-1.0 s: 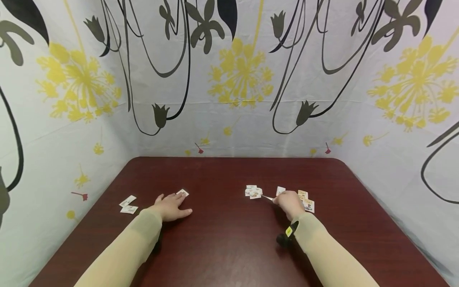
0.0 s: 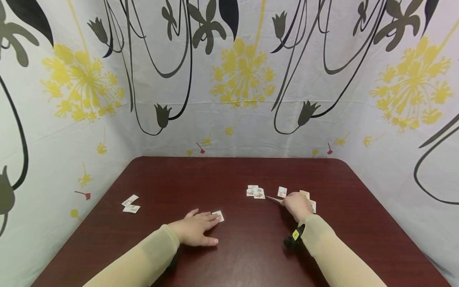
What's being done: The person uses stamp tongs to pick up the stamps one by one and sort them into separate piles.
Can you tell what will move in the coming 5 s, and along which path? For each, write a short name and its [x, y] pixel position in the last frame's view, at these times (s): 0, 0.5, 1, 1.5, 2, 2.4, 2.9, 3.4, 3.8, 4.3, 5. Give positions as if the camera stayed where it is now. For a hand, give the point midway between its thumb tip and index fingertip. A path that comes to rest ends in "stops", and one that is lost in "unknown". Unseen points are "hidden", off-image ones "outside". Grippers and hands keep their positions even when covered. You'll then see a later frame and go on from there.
metal stamp tongs: [275, 200] [271, 209] [256, 220] [248, 220] [242, 218] [242, 218] [244, 218] stops
white horizontal picture stamp: [218, 216] [222, 221] [229, 223] stops
left hand: [223, 231] [227, 237] [233, 239] unknown
right hand: [288, 206] [283, 212] [268, 222] [259, 222] [254, 219] [254, 220] [256, 221] [258, 222] [255, 219] [254, 218] [258, 220]

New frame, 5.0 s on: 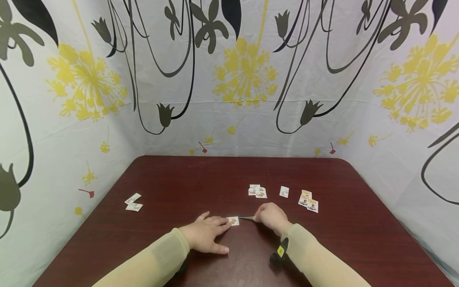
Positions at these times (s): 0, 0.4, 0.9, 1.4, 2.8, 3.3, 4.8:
metal stamp tongs: [248, 218] [249, 219] [248, 223] [248, 224] [264, 208] [269, 202] [269, 199]
white horizontal picture stamp: [233, 221] [233, 222] [233, 222] [233, 222] [249, 205] [255, 198] [256, 195]
pale vertical postage stamp: [134, 206] [134, 206] [134, 206] [134, 206] [134, 206] [136, 207] [181, 212]
right hand: [260, 219] [261, 221] [260, 225] [259, 226] [274, 211] [279, 205] [277, 201]

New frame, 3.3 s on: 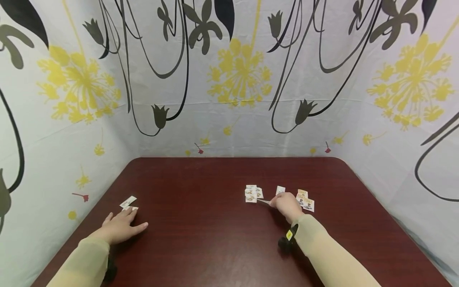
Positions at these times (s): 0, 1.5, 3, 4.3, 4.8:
metal stamp tongs: [265, 202] [265, 199] [245, 218] stops
pale vertical postage stamp: [131, 210] [176, 214] [228, 219] stops
left hand: [147, 218] [185, 229] [234, 238] [235, 238] unknown
right hand: [275, 205] [273, 201] [256, 220] [250, 216] [253, 218]

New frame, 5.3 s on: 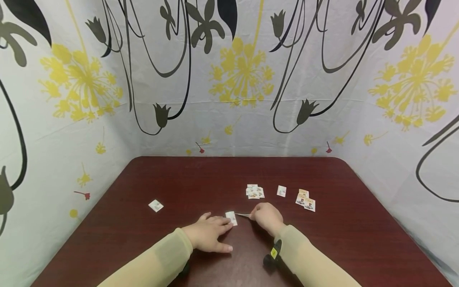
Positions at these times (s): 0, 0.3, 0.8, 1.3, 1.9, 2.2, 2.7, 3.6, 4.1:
metal stamp tongs: [245, 215] [245, 216] [249, 218] [253, 221] [254, 223] [255, 221] [259, 220] [270, 216] [278, 210]
pale vertical postage stamp: [231, 219] [231, 219] [235, 221] [238, 223] [238, 223] [241, 221] [244, 219] [256, 214] [264, 209]
right hand: [255, 218] [256, 218] [260, 221] [264, 224] [265, 225] [266, 223] [270, 222] [282, 218] [289, 215]

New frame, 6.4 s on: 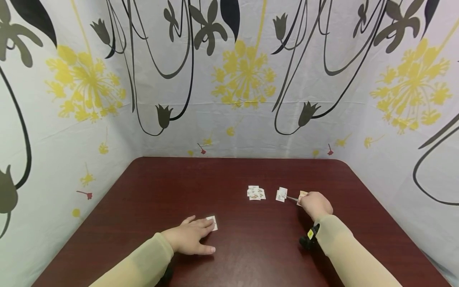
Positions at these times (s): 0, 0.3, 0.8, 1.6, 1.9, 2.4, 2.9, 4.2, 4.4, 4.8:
metal stamp tongs: [293, 199] [294, 199] [291, 201] [259, 213] [253, 217] [247, 219] [245, 221] [250, 223] stops
pale vertical postage stamp: hidden hidden hidden [225, 221] [228, 222] [231, 223] [233, 223] [236, 224] stops
right hand: [308, 205] [312, 206] [300, 205] [271, 216] [264, 219] [258, 222] [256, 223] [260, 225] stops

